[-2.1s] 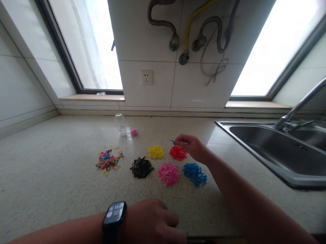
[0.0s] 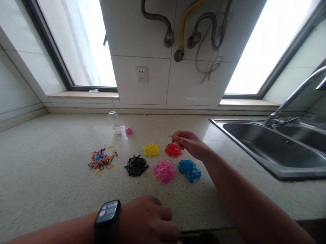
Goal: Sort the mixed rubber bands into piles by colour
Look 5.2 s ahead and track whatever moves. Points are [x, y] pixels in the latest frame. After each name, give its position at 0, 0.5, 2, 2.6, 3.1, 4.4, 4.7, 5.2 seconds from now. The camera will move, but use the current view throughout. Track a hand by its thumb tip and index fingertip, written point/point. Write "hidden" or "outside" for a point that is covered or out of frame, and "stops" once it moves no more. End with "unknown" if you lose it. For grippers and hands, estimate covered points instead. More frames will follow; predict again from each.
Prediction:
blue rubber band: [171, 136] [172, 139] [181, 131] [182, 130] [178, 130] [192, 166] [196, 174] hidden
right hand: [174, 138]/[173, 141] [174, 140]/[173, 141] [184, 133]/[186, 134] [182, 134]/[189, 133] [177, 135]/[181, 132] [196, 168]/[194, 165] [199, 178]/[198, 171] [199, 180]/[197, 175]

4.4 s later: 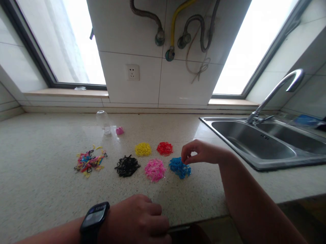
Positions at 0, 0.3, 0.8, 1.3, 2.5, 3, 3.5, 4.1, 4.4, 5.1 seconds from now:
blue rubber band: [182, 163] [186, 170] hidden hidden hidden hidden hidden hidden hidden hidden
black rubber band: hidden hidden hidden hidden hidden hidden hidden hidden [91, 149] [136, 157]
left hand: outside/[165, 238] outside/[167, 239] [168, 241]/[173, 235] outside/[173, 239] [169, 241]/[168, 236] [138, 171]/[142, 169] [89, 148]/[87, 148] [90, 150]/[91, 148] [91, 149]/[92, 147] [133, 162]/[133, 157]
right hand: [186, 164]/[184, 162] [189, 174]/[188, 167] [188, 176]/[187, 172] [188, 173]/[188, 169] [173, 131]/[172, 135] [174, 130]/[173, 134] stops

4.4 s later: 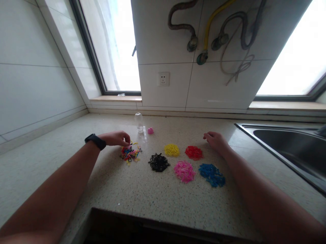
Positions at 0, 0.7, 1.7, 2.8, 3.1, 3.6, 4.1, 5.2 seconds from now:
black rubber band: [129, 144] [169, 157] [195, 193] [191, 181] [188, 181] [181, 175] [185, 174] [158, 154]
left hand: [130, 144]/[130, 143] [167, 160]/[165, 156] [197, 201]/[194, 199] [191, 183]/[187, 186] [190, 182]/[185, 181] [182, 176]/[182, 175] [185, 174]/[183, 177] [156, 152]/[154, 153]

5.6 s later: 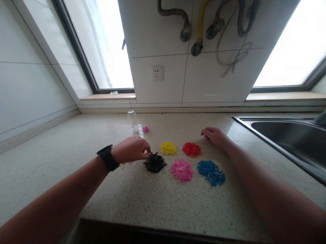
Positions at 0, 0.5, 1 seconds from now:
left hand: [150, 154]/[149, 156] [186, 200]/[187, 201] outside/[199, 239]

